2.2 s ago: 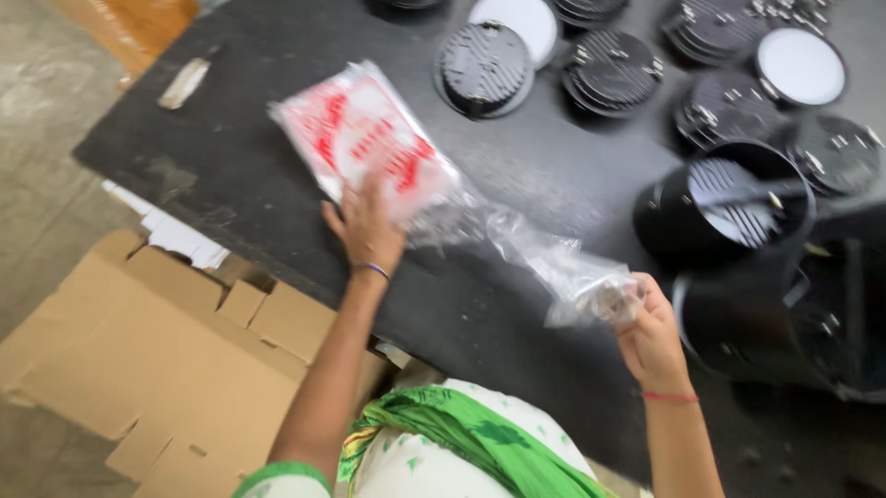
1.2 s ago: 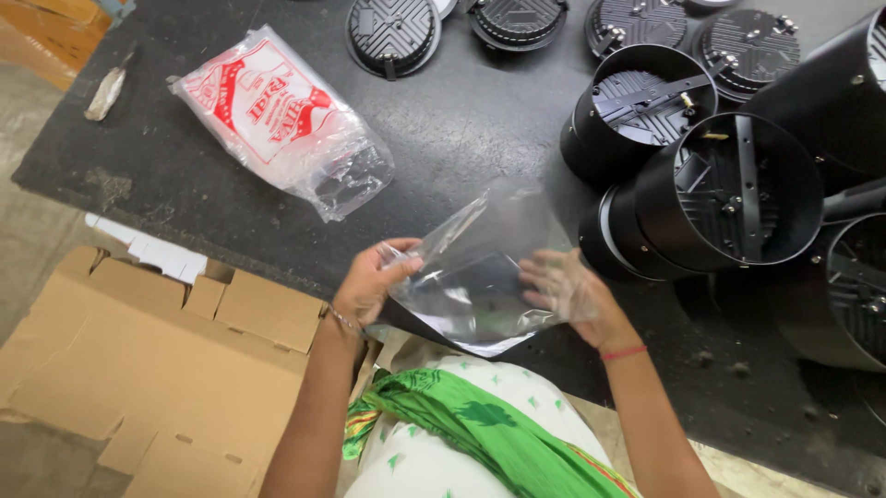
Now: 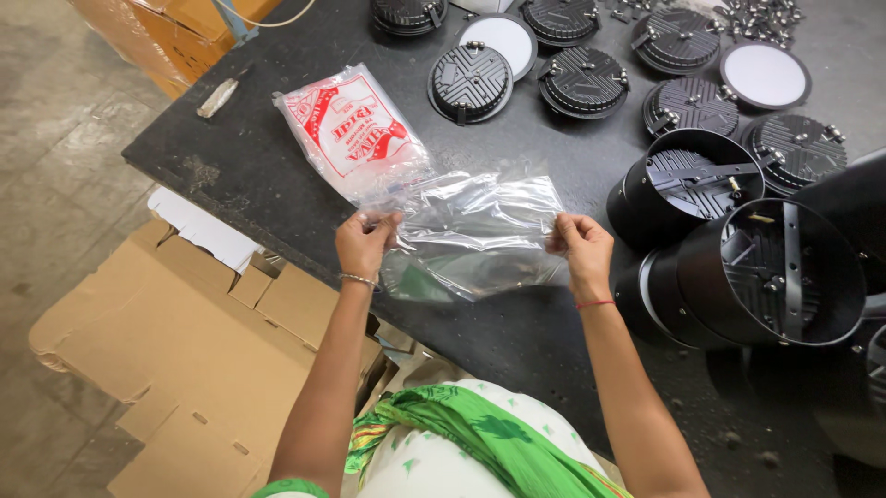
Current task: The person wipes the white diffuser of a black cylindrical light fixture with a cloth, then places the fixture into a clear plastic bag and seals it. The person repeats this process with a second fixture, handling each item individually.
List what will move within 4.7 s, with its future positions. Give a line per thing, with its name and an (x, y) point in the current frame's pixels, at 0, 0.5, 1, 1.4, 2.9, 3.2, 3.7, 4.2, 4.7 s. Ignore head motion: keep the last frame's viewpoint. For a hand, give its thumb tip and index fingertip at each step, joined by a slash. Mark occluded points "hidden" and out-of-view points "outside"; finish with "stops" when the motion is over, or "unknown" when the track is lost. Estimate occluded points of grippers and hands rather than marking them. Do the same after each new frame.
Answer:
red-printed packet of plastic bags: (352, 134) (352, 134) (352, 134) (361, 141) (366, 152) (363, 124) (346, 110) stops
clear plastic bag: (473, 232) (475, 262) (360, 292) (335, 303) (301, 278) (350, 281) (427, 254) (467, 315) (477, 294)
clear plastic bag: hidden hidden (551, 259) (573, 252) hidden hidden hidden hidden hidden
left hand: (400, 213)/(392, 220) (386, 231)/(382, 256) (281, 250)/(272, 247) (434, 225)/(407, 196) (384, 206)/(370, 206) (385, 186)/(382, 175) (376, 137)/(416, 131) (470, 221)/(461, 176) (483, 200)/(480, 201)
right hand: (563, 214)/(556, 220) (565, 230)/(563, 231) (636, 228)/(629, 235) (588, 217)/(578, 224) (429, 318)/(420, 291) (484, 313)/(482, 285) (497, 287)/(498, 265) (534, 251)/(534, 246) (529, 258)/(527, 247)

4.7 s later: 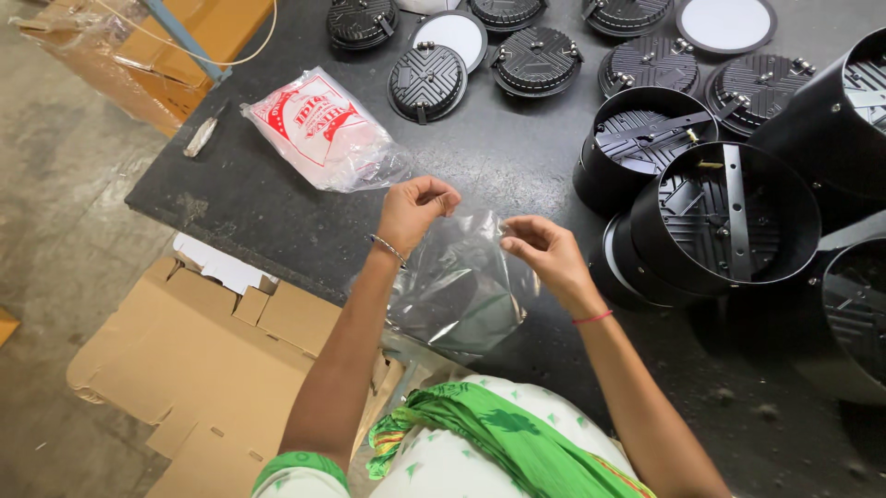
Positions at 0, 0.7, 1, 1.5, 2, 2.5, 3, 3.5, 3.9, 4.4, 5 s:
clear plastic bag: (464, 284) (469, 285) (409, 255) (390, 267) (389, 288) (377, 253) (395, 259) (395, 252) (407, 250) (435, 242) (431, 238)
black cylindrical light fixture: (725, 217) (725, 217) (725, 217) (725, 217) (725, 217) (725, 217) (610, 262) (504, 287) (506, 327) (530, 304) (500, 289)
left hand: (457, 196)/(455, 197) (452, 183)/(457, 195) (454, 151)/(445, 152) (501, 287)/(455, 224) (448, 281)/(424, 252) (435, 271)/(452, 248) (448, 278)/(469, 248) (435, 294)/(471, 237) (444, 258)/(480, 231) (466, 279)/(512, 243) (489, 295)/(509, 256)
right hand: (508, 244)/(506, 233) (516, 243)/(500, 246) (505, 292)/(500, 294) (484, 321)/(482, 310) (472, 341)/(474, 332) (727, 248)/(768, 217) (656, 285)/(656, 244) (522, 301)/(508, 276) (530, 343)/(513, 317) (548, 320)/(538, 291) (504, 301)/(512, 281)

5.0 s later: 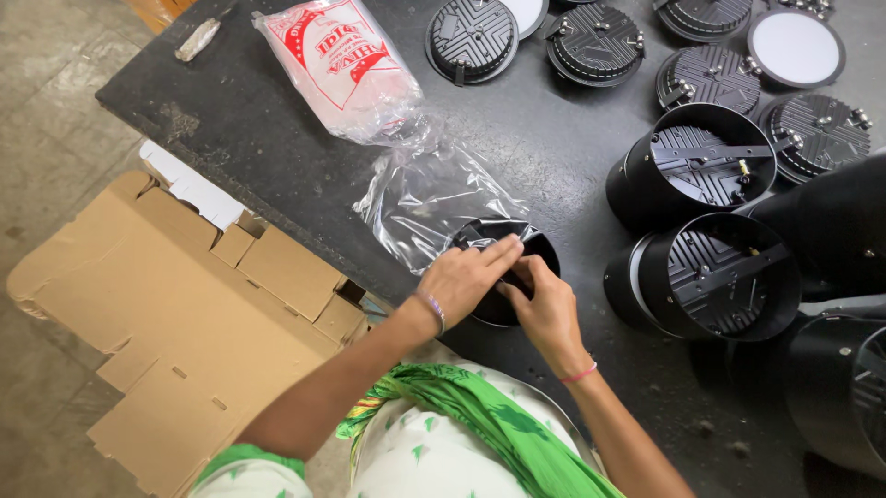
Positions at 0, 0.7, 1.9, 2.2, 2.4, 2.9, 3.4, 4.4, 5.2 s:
clear plastic bag: (440, 205) (412, 238) (504, 253) (516, 222) (520, 205) (523, 209) (525, 206) (513, 227) (506, 205)
black cylindrical light fixture: (504, 271) (469, 236) (511, 248) (514, 209) (509, 189) (510, 186) (513, 186) (502, 204) (495, 193)
left hand: (488, 274)/(517, 239) (481, 297)/(477, 286) (626, 297)/(634, 297) (593, 320)/(595, 299) (507, 279)/(479, 239) (489, 326)/(503, 316) (512, 288)/(513, 278) (423, 203)/(402, 175) (508, 254)/(522, 230)
right hand: (503, 284)/(515, 264) (479, 246)/(482, 229) (543, 299)/(558, 262) (530, 267)/(557, 232) (524, 234)/(541, 202) (519, 225)/(549, 200) (526, 208)/(545, 200) (573, 304)/(575, 290) (566, 250)/(565, 249)

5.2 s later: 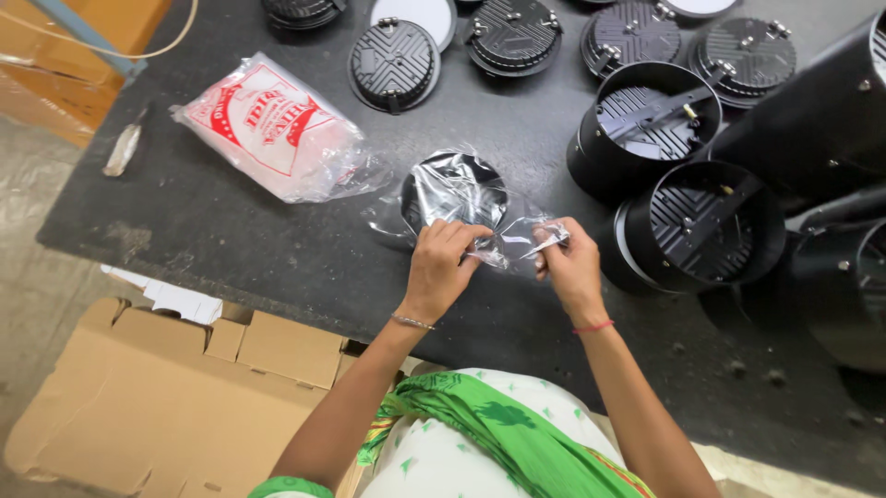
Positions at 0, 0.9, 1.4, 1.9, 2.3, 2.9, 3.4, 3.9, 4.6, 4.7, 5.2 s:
clear plastic bag: (468, 210) (450, 216) (452, 223) (457, 222) (459, 222) (458, 218) (457, 219) (460, 228) (446, 197) (423, 197) (424, 202)
black cylindrical light fixture: (454, 202) (461, 215) (463, 220) (466, 221) (467, 219) (467, 218) (467, 220) (471, 228) (447, 197) (429, 197) (419, 199)
left hand: (486, 257)/(491, 231) (462, 245)/(466, 238) (481, 269)/(469, 248) (495, 283)/(483, 265) (489, 279)/(457, 232) (469, 246)/(473, 226) (485, 259)/(488, 251) (499, 294)/(492, 273) (426, 221)/(423, 227) (371, 196)/(382, 201) (354, 212)/(369, 216)
right hand: (538, 234)/(537, 233) (495, 254)/(497, 229) (510, 248)/(506, 210) (506, 272)/(499, 243) (517, 275)/(509, 230) (508, 238)/(504, 228) (505, 239)/(503, 238) (517, 280)/(506, 258) (562, 233)/(568, 209) (576, 236)/(578, 222) (527, 284)/(519, 276)

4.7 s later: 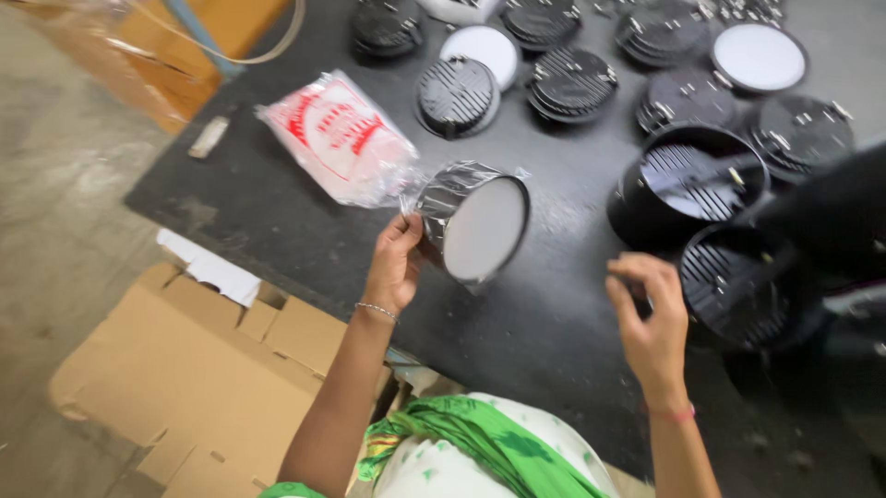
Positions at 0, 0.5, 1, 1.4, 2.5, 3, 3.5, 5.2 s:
clear plastic bag: (468, 221) (464, 228) (457, 220) (462, 219) hidden hidden hidden (407, 195)
black cylindrical light fixture: (472, 223) (458, 224) (455, 217) (460, 219) hidden hidden hidden (408, 197)
left hand: (420, 213)/(428, 219) (399, 226)/(412, 231) (389, 228)/(405, 227) (443, 251)/(435, 241) unknown
right hand: (612, 283)/(616, 269) (554, 323)/(548, 314) (537, 337)/(531, 328) (512, 359)/(508, 351) (546, 444)/(538, 432) outside outside outside

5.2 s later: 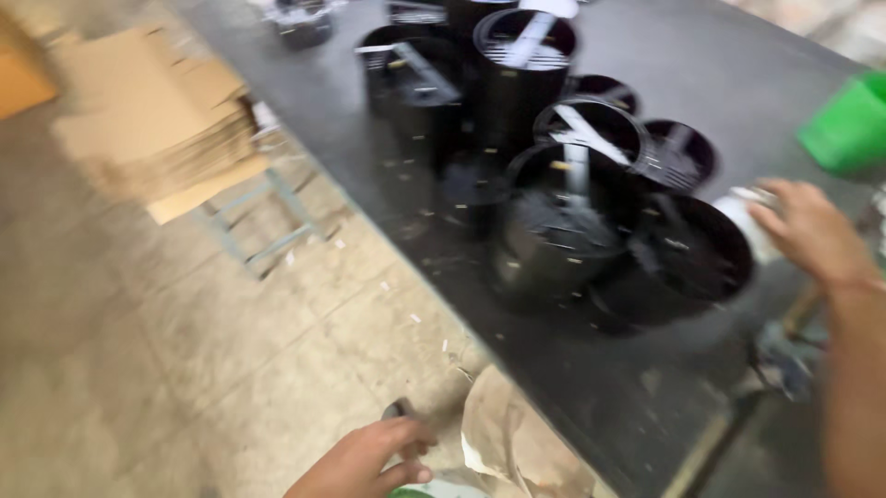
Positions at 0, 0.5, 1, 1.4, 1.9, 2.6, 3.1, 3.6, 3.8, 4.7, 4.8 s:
clear plastic bag: (298, 17) (298, 17) (298, 17) (298, 17) (298, 17) (298, 17) (298, 17) (298, 17) (322, 21) outside outside
black cylindrical light fixture: (300, 21) (300, 21) (300, 21) (300, 21) (300, 21) (300, 21) (300, 21) (300, 21) (322, 23) outside outside
white plastic bottle: (748, 228) (617, 281) (496, 329) (301, 131) (324, 54) (360, 62) (358, 64) (368, 87) (376, 129) (412, 272) (418, 254)
small off-white cloth: hidden hidden hidden (358, 107) (350, 37) (404, 32) (384, 40) (393, 60) (426, 99) (457, 288) (463, 255)
left hand: (419, 476)/(425, 444) (363, 435)/(371, 409) (260, 345)/(266, 320) (228, 292)/(234, 272) (237, 141)/(242, 141) (292, 14)/outside (274, 3)/outside (291, 26)/(291, 3) (315, 52)/(309, 25) (379, 73)/(383, 46) (398, 117)/(410, 93)

